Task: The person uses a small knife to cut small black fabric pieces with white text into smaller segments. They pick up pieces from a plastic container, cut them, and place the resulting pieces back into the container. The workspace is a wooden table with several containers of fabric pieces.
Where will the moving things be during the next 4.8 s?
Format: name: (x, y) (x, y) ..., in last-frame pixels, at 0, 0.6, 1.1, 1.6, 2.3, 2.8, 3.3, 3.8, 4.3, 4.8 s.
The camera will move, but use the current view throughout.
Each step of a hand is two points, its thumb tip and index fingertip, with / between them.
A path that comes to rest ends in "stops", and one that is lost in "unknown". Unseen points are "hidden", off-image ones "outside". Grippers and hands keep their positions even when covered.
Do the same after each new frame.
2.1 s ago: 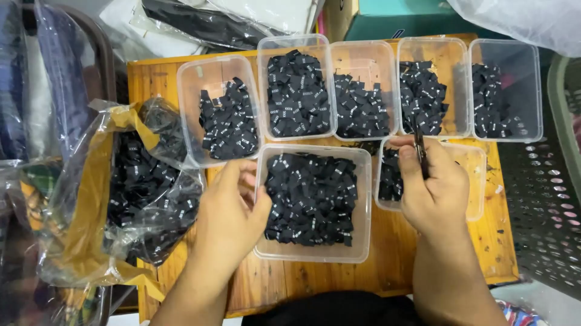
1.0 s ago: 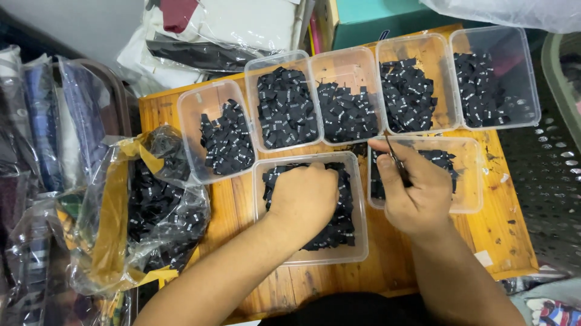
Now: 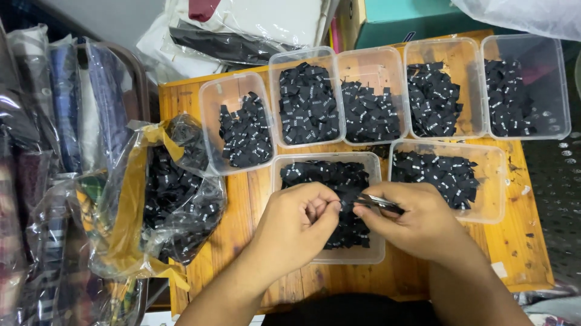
black thread snips: (380, 204) (379, 202) (380, 202) (360, 201) (385, 187) (392, 197) (380, 200) (376, 199) (343, 207) (342, 212)
small black fabric label: (347, 202) (348, 199) (346, 208) (340, 200) (344, 206) (326, 218) (341, 217) (342, 210) (325, 200) (323, 205)
left hand: (336, 206)/(339, 215) (336, 208)/(349, 190) (344, 216)/(348, 202) (332, 206)/(334, 197) (346, 221)/(345, 200) (327, 219)/(315, 219) (336, 219)/(338, 221) (337, 216)/(341, 211) (319, 204)/(324, 201) (320, 210)/(324, 208)
right hand: (357, 212)/(361, 201) (360, 208)/(358, 210) (358, 206)/(354, 210) (367, 213)/(360, 225) (365, 203)/(363, 209) (360, 208)/(360, 204) (352, 216)/(352, 213) (351, 211)/(352, 212) (351, 217)/(350, 238) (345, 224)/(342, 232)

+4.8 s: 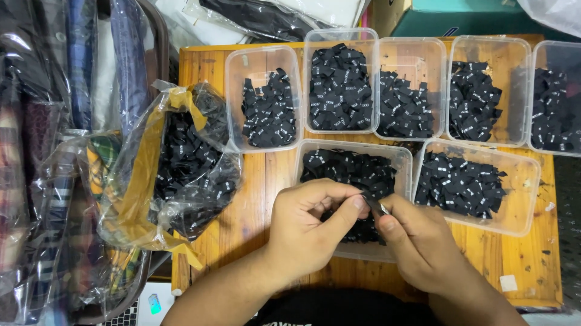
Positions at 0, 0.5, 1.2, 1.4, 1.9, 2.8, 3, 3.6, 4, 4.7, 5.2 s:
black thread snips: (378, 206) (376, 205) (376, 207) (377, 206) (409, 182) (430, 192) (565, 168) outside (507, 169) (442, 185) (427, 207)
small black fabric label: (366, 197) (366, 197) (365, 199) (365, 198) (370, 195) (382, 190) hidden hidden hidden hidden hidden
left hand: (363, 201)/(367, 200) (363, 202)/(367, 199) (362, 201)/(365, 203) (362, 200)/(364, 204) (361, 198)/(374, 190) (354, 193)/(371, 175) (364, 189)/(370, 175) (357, 175)/(364, 168) (324, 171)/(342, 159) (302, 198)/(315, 204) (362, 204)/(366, 206)
right hand: (383, 219)/(373, 227) (382, 218)/(378, 233) (381, 218)/(369, 225) (383, 215)/(373, 227) (415, 199)/(389, 189) (392, 191)/(396, 187) (520, 148)/(524, 148) outside (486, 157)/(506, 139) (422, 171)/(441, 174) (397, 206)/(397, 195)

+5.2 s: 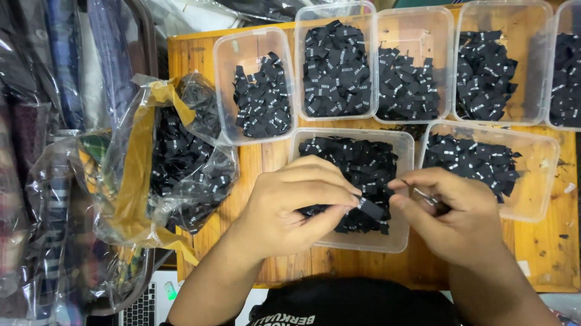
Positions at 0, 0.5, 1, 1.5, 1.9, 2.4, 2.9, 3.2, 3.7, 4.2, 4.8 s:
black thread snips: (428, 198) (421, 207) (413, 191) (420, 191) (412, 199) (413, 198) (408, 202) (411, 200) (380, 203) (376, 205) (374, 206)
small black fabric label: (369, 208) (366, 201) (367, 204) (369, 206) (369, 205) (357, 205) (366, 206) (368, 199) (361, 198) (358, 202) (356, 202)
left hand: (353, 200)/(357, 203) (354, 200)/(357, 201) (353, 208)/(369, 191) (365, 209)/(372, 198) (369, 214)/(371, 178) (355, 203)/(352, 177) (360, 211)/(360, 181) (369, 208)/(373, 193) (354, 198)/(357, 196) (353, 201)/(358, 198) (351, 201)/(357, 203)
right hand: (396, 198)/(396, 186) (376, 210)/(379, 198) (380, 201)/(382, 204) (390, 201)/(383, 197) (383, 202)/(386, 209) (384, 204)/(383, 197) (379, 209)/(378, 207) (379, 205)/(378, 204) (386, 217)/(372, 215) (379, 221)/(372, 213) (378, 223)/(372, 213)

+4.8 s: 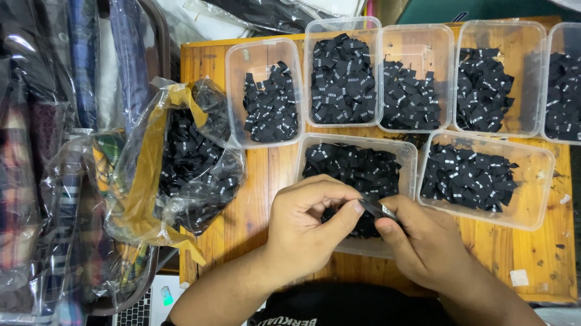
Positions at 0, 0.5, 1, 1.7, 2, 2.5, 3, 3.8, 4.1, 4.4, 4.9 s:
black thread snips: (379, 209) (379, 209) (392, 193) (417, 189) (418, 190) (414, 200) (414, 201) (393, 194) (382, 200) (379, 201) (376, 204)
small black fabric label: (364, 202) (364, 201) (370, 197) (373, 198) (375, 201) (371, 194) (377, 201) (361, 189) (356, 189) (358, 192) (357, 195)
left hand: (360, 201)/(365, 203) (360, 201)/(364, 206) (365, 205)/(370, 193) (363, 201)/(379, 189) (366, 201)/(382, 192) (357, 194)/(357, 188) (369, 205)/(365, 195) (364, 197)/(359, 183) (357, 194)/(359, 183) (354, 194)/(356, 187) (354, 198)/(359, 192)
right hand: (383, 224)/(377, 216) (382, 223)/(379, 218) (399, 209)/(386, 213) (393, 196)/(390, 191) (394, 195)/(391, 193) (382, 210)/(384, 198) (383, 209)/(384, 207) (401, 212)/(386, 214) (386, 216)/(380, 215) (379, 216)/(376, 213) (375, 218)/(370, 213)

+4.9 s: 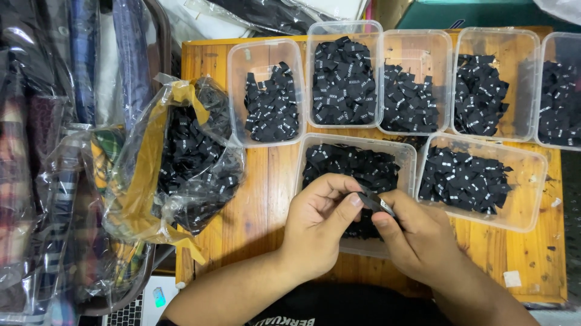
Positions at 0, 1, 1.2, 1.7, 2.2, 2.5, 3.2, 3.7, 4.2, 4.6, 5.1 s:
black thread snips: (378, 204) (378, 205) (380, 205) (404, 190) (421, 179) (427, 180) (446, 185) (494, 153) (435, 110) (430, 106) (462, 100)
small black fabric label: (360, 195) (363, 197) (364, 196) (358, 180) (347, 159) hidden hidden hidden hidden hidden hidden
left hand: (358, 198)/(362, 192) (358, 200)/(365, 194) (361, 199)/(365, 194) (348, 184)/(358, 173) (331, 164)/(341, 147) (280, 124)/(285, 113) (345, 159)/(353, 158) (357, 183)/(362, 176) (342, 168)/(345, 170) stops
right hand: (378, 217)/(372, 213) (379, 220)/(377, 213) (380, 218)/(378, 217) (410, 198)/(389, 213) (429, 193)/(402, 201) (436, 192)/(409, 199) (424, 179)/(415, 178) (465, 142)/(464, 142) (419, 122)/(428, 100) (417, 117)/(424, 100) (427, 114)/(427, 124)

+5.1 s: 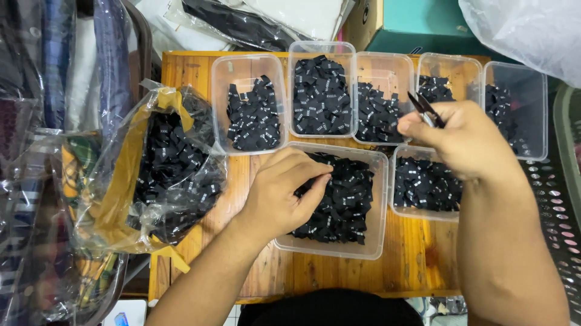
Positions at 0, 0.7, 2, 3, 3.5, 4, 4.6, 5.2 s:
black thread snips: (427, 111) (392, 164) hidden (373, 193) (367, 186) (373, 178) (370, 199) (367, 190)
small black fabric label: hidden hidden hidden hidden hidden hidden (322, 189) (334, 182)
left hand: (326, 173)/(331, 172) (255, 140)/(259, 142) (284, 166)/(314, 154) (327, 201)/(339, 184) (309, 194)/(315, 199) (304, 203)/(312, 208) (322, 194)/(323, 169) (329, 196)/(329, 178)
right hand: (398, 123)/(398, 132) (365, 151)/(362, 135) (365, 194)/(352, 150) (345, 202)/(349, 188) (363, 188)/(354, 172) (356, 177)/(360, 159) (345, 206)/(344, 199) (340, 196)/(342, 199)

